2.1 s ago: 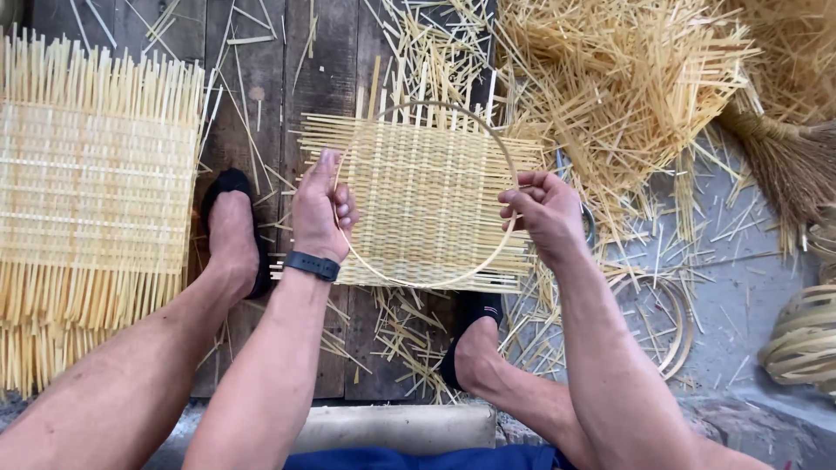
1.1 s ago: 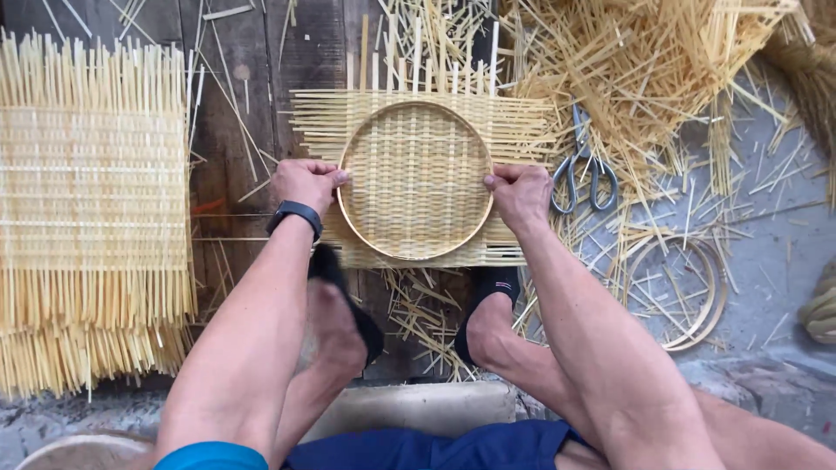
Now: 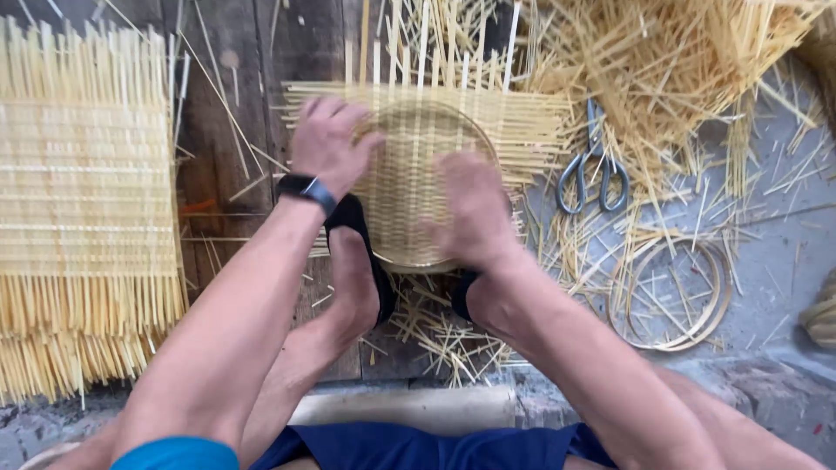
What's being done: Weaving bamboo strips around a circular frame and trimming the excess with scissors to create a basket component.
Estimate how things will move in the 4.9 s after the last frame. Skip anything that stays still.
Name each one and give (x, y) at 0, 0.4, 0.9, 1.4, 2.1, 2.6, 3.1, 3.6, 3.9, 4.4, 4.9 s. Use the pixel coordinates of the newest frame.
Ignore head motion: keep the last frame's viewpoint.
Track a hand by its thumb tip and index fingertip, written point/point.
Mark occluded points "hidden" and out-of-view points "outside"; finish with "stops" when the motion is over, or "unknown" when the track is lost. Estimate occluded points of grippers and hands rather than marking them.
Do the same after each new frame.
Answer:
thin bamboo hoop: (425, 187) (434, 178) (415, 180) (405, 178) (408, 186) (421, 184) hidden hidden hidden hidden hidden
woven bamboo mat: (422, 183) (436, 169) (415, 180) (405, 177) (403, 185) (422, 184) (433, 159) (433, 169) stops
metal scissors: (593, 158) (593, 158) (593, 158) (593, 158) (593, 158) (593, 158) (593, 158) (572, 182) (570, 249) (524, 195) (532, 185)
left hand: (382, 138)/(369, 120) (428, 89)/(424, 94) (404, 86)/(393, 113) (407, 80)/(388, 109) (335, 111)/(335, 135) (397, 124)/(361, 137) (423, 259)/(425, 238) (445, 237)/(470, 158) (459, 212)/(458, 142) (465, 216)/(454, 140) (451, 219)/(458, 146)
right hand: (418, 222)/(437, 165) (387, 254)/(387, 203) (433, 101)/(432, 107) (462, 101)/(460, 127) (340, 102)/(365, 110) (576, 98)/(577, 96) (577, 219)/(579, 222) (558, 217)/(571, 208) (543, 252)/(569, 258) (530, 208)/(555, 210) (543, 190)/(553, 196)

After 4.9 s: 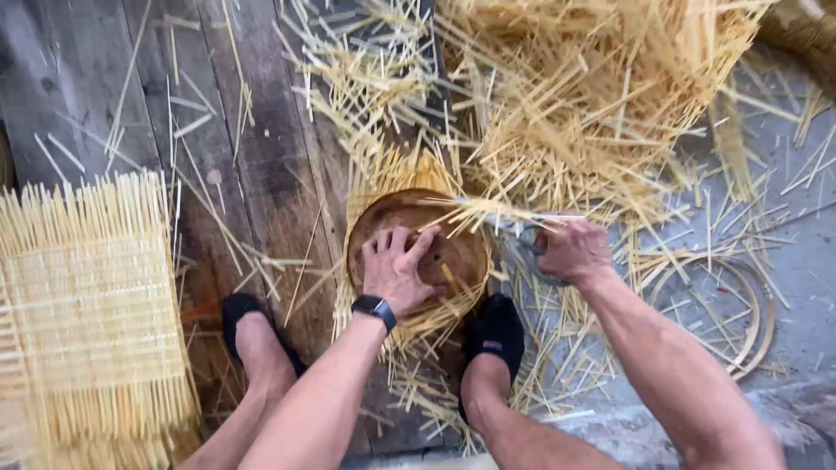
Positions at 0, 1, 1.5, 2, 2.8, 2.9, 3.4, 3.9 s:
woven bamboo mat: (415, 248) (403, 255) (408, 257) (409, 255) (407, 256) (403, 256) stops
round wooden mold: (418, 255) (408, 259) (412, 261) (414, 257) (411, 261) (405, 261) stops
metal scissors: (522, 236) (506, 221) (480, 225) (483, 215) (476, 216) (491, 218) (483, 219) (497, 220)
left hand: (444, 288)/(432, 224) (438, 295)/(437, 248) (427, 308)/(438, 262) (439, 275)/(379, 221) (417, 292)/(414, 218) (408, 296)/(417, 223) (394, 294)/(420, 227) (438, 287)/(385, 216)
right hand: (536, 238)/(549, 240) (522, 235)/(552, 224) (497, 236)/(530, 216) (500, 227)/(532, 214) (505, 226)/(517, 207) (524, 218)/(535, 219) (516, 220)/(527, 225) (521, 223)/(533, 219)

